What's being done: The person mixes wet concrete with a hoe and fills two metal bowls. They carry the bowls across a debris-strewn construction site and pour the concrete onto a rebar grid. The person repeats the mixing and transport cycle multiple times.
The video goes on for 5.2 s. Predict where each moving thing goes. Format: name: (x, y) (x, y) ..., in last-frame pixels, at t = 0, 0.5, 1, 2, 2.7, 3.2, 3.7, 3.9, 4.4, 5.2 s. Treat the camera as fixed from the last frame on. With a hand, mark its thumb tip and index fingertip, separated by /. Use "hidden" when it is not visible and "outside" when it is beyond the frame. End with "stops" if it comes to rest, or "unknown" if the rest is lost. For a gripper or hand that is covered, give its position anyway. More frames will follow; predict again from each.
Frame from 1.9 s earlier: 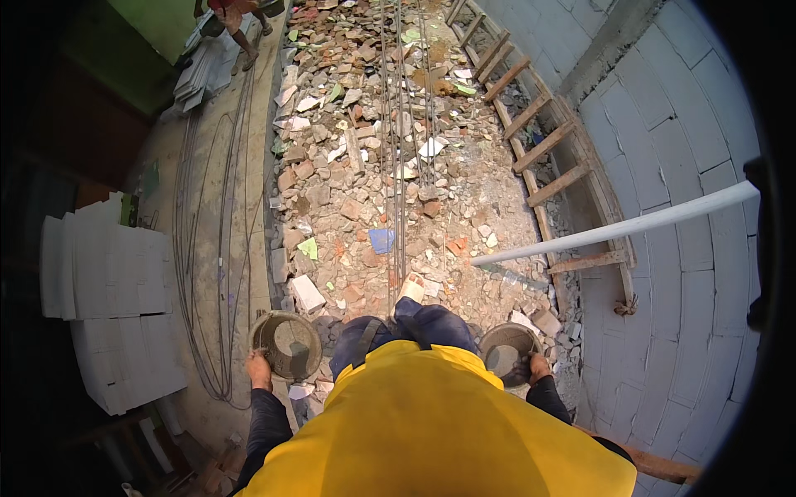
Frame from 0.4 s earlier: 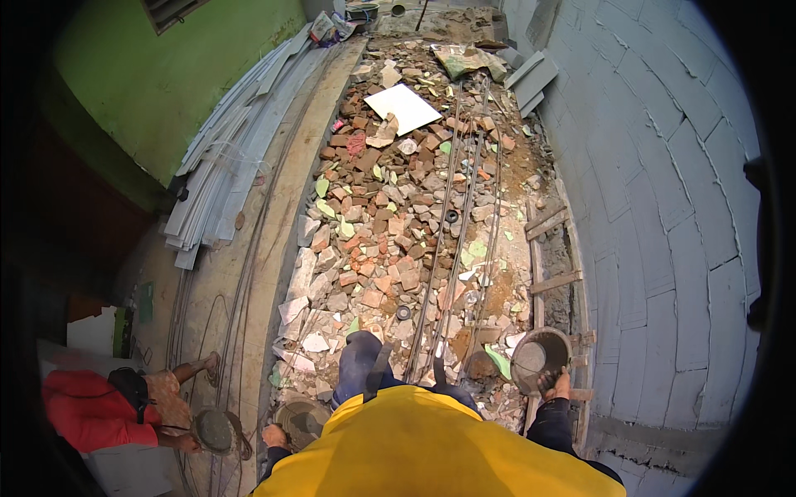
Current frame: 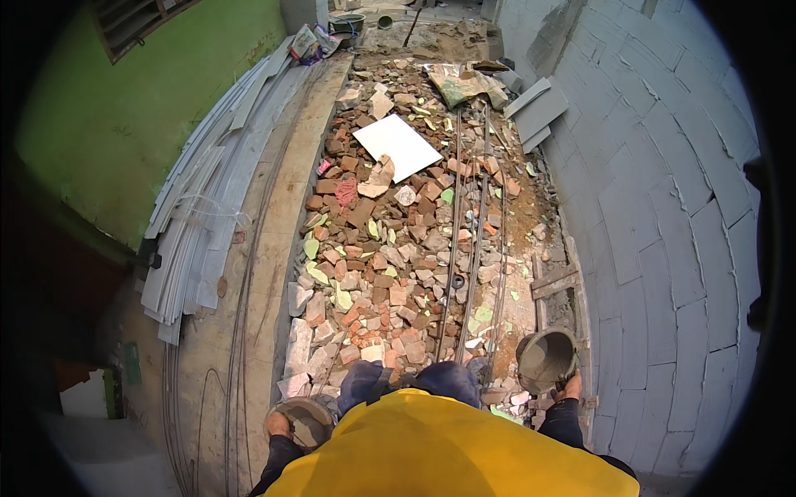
cement-coated bucket with wire handle: (302, 422) (297, 226) (338, 229) (373, 67) (379, 72) (380, 28) (393, 29) (389, 30) (378, 39) (382, 44)
cement-coated bucket with wire handle: (547, 360) (512, 324) (528, 171) (497, 109) (482, 44) (473, 35) (439, 18) (423, 21) (400, 28) (392, 33)
left hand: (282, 416)/(284, 418) (276, 207)/(279, 211) (328, 203)/(324, 208) (370, 46)/(372, 47) (371, 52)/(369, 56) (382, 15)/(380, 17) (393, 16)/(392, 17) (388, 17)/(387, 18) (379, 27)/(378, 29) (412, 35)/(410, 40)
right hand: (578, 369)/(568, 373) (544, 302)/(536, 307) (555, 171)/(546, 176) (513, 96)/(506, 101) (495, 35)/(492, 39) (480, 26)/(477, 28) (444, 10)/(443, 14) (426, 11)/(426, 16) (401, 19)/(402, 23) (429, 18)/(430, 21)

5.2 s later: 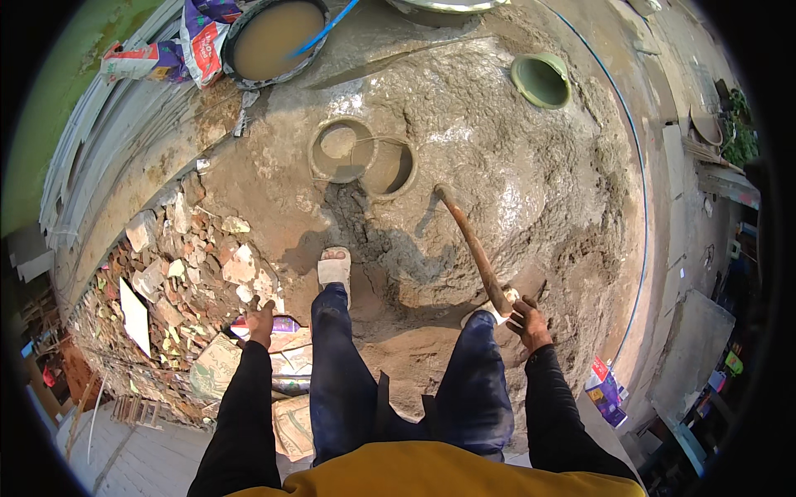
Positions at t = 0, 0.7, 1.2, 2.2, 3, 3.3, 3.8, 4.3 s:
cement-coated bucket with wire handle: (387, 168) (395, 169) (415, 179) (400, 171) stops
wooden-handled hoe: (474, 246) (468, 257) (469, 261) (461, 265) (543, 184) (523, 192) (563, 207) (511, 238)
left hand: (271, 302)/(259, 297) (397, 202)/(394, 202) (407, 204)/(396, 205) (464, 322)/(454, 327) (503, 219)/(500, 207) (494, 252)/(485, 245) (518, 254)/(513, 242) (469, 308)/(462, 299)
right hand: (522, 299)/(521, 296) (480, 330)/(486, 307) (481, 334)/(486, 309) (455, 274)/(470, 263) (576, 150)/(570, 158) (531, 165)/(530, 171) (578, 182)/(575, 190) (510, 226)/(506, 230)

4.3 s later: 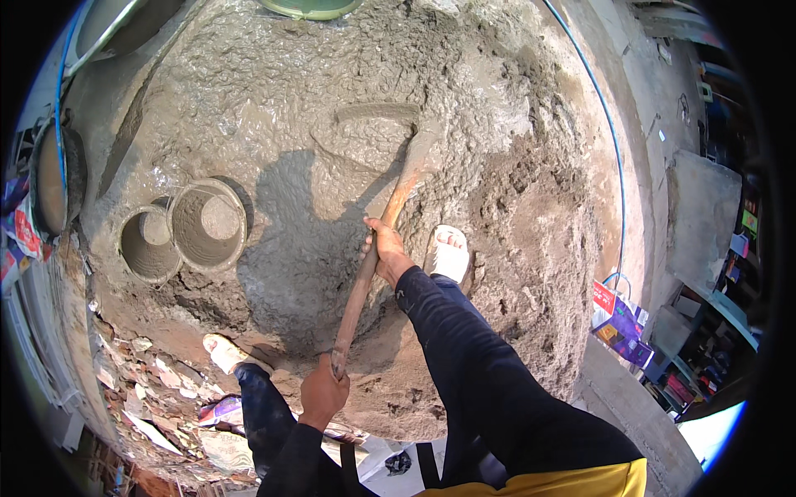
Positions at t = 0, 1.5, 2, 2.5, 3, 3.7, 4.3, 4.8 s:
wooden-handled hoe: (383, 232) (328, 266) (290, 329) (197, 367) (274, 227) (286, 344) (189, 421) (221, 317)
left hand: (344, 377)/(331, 367) (352, 404)/(345, 393) (273, 488)/(287, 471) (207, 478)/(197, 460) (292, 375)/(280, 353) (294, 466)/(299, 457) outside (232, 411)/(225, 404)
right hand: (368, 220)/(368, 225) (325, 228)/(335, 230) (301, 244)/(309, 251) (189, 348)/(198, 349) (276, 177)/(277, 184) (290, 284)/(299, 284) (205, 348)/(214, 349) (208, 320)/(211, 320)

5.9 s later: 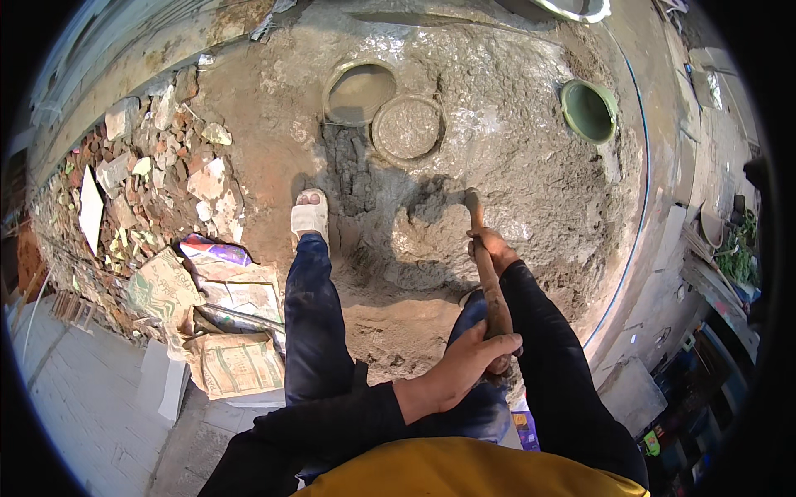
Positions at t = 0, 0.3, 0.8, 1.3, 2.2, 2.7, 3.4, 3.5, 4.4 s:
wooden-handled hoe: (484, 261) (469, 231) (357, 158) (511, 164) (481, 264) (312, 133) (524, 227) (499, 236) (365, 161)
left hand: (515, 333)/(508, 337) (379, 372)/(402, 347) (229, 247)/(228, 233) (477, 254)/(466, 237) (499, 351)/(470, 298) (134, 162)/(138, 149) (480, 300)/(468, 284) (473, 310)/(459, 298) (186, 159)/(194, 136)
right hand: (468, 230)/(469, 236) (448, 185)/(448, 191) (345, 144)/(342, 146) (513, 139)/(512, 142) (469, 235)/(468, 242) (344, 119)/(334, 121) (520, 207)/(518, 213) (497, 218)/(496, 223) (404, 145)/(391, 148)

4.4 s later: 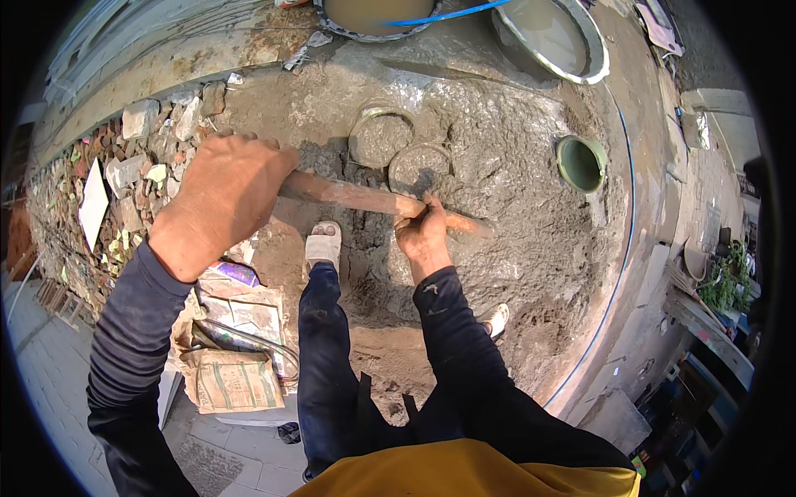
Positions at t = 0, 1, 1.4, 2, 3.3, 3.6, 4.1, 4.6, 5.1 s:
cement-coated bucket with wire handle: (381, 138) (381, 138) (381, 138) (381, 138) (371, 127) (338, 119) (239, 154) (173, 286) (166, 338)
cement-coated bucket with wire handle: (420, 171) (420, 171) (420, 171) (420, 171) (420, 171) (420, 171) (418, 174) (400, 189) (311, 102)
wooden-handled hoe: (392, 204) (545, 260) (545, 260) (545, 260) (545, 260) (545, 260) (545, 260) (545, 260) hidden
left hand: (270, 188)/(281, 169) (269, 291)/(257, 279) (206, 270)/(206, 265) (247, 218)/(241, 198) (355, 103)/(359, 113) (309, 93)/(314, 104) (195, 163)/(198, 176) (149, 304)/(154, 309) (158, 362)/(157, 360)
right hand: (428, 194)/(417, 195) (563, 299)/(551, 297) (472, 347)/(472, 350) (394, 402)/(394, 401) (333, 388)/(331, 388) (380, 311)/(384, 315) (424, 144)/(446, 137) (423, 188)/(436, 199) (420, 122)/(436, 129)

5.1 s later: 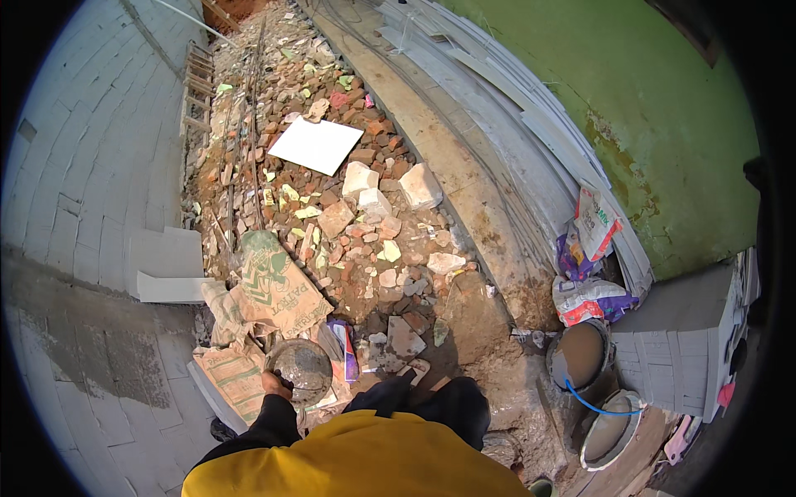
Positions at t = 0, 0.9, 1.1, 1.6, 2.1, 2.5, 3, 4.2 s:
cement-coated bucket with wire handle: (298, 372) (349, 252) (361, 222) (368, 154) (346, 87) (338, 49) (318, 34) (288, 12)
cement-coated bucket with wire handle: (508, 391) (549, 250) (551, 200) (539, 149) (496, 82) (457, 41) (418, 19) outside
left hand: (270, 368)/(275, 372) (300, 266)/(312, 266) (318, 231)/(327, 231) (335, 158)/(340, 159) (322, 86)/(325, 90) (314, 49)/(319, 48) (301, 33)/(306, 33) (274, 12)/(279, 13)
right hand: (524, 455)/(524, 461) (582, 256)/(573, 258) (586, 205)/(576, 215) (570, 139)/(560, 150) (521, 73)/(515, 82) (481, 34)/(477, 40) (435, 8)/(433, 14) outside

